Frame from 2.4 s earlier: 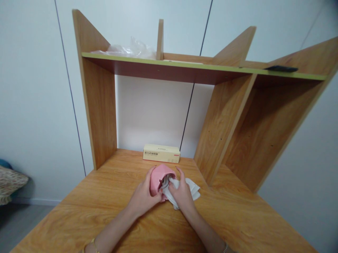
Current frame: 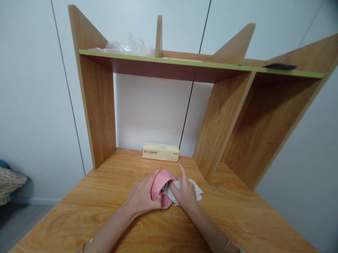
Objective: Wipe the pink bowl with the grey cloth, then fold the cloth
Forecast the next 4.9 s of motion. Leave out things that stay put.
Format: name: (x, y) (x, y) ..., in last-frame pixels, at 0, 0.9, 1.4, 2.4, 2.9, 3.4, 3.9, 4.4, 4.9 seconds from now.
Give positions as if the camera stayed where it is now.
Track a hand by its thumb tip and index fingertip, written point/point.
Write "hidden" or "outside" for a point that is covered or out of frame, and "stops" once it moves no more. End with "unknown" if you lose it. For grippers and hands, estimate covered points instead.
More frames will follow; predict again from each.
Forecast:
pink bowl: (162, 187) (148, 173) (153, 176) (189, 176) stops
grey cloth: (182, 190) (173, 200) (163, 213) (163, 212) (159, 202) (160, 199) (160, 200) (159, 199) (157, 199)
left hand: (159, 196)/(160, 169) (139, 169)/(144, 176) (148, 173)/(145, 167) (156, 192)/(157, 191) (134, 177)/(134, 179) (137, 200)/(141, 191) (132, 206)/(139, 195) (131, 194)/(136, 191) (131, 193)/(132, 189)
right hand: (172, 181)/(178, 165) (175, 187)/(177, 190) (162, 174)/(160, 166) (182, 183)/(180, 183) (185, 199)/(183, 196) (178, 209)/(176, 201) (183, 199)/(177, 200) (186, 203)/(180, 201) (185, 204)/(181, 204)

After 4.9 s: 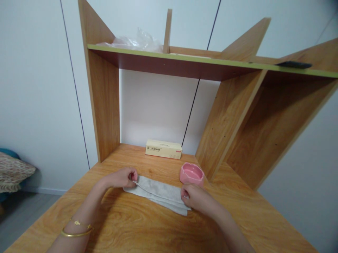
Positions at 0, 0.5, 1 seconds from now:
left hand: (135, 187)/(136, 183) (131, 194)/(133, 188) (125, 197)/(132, 189)
right hand: (187, 199)/(183, 199) (187, 203)/(182, 201) (191, 210)/(182, 204)

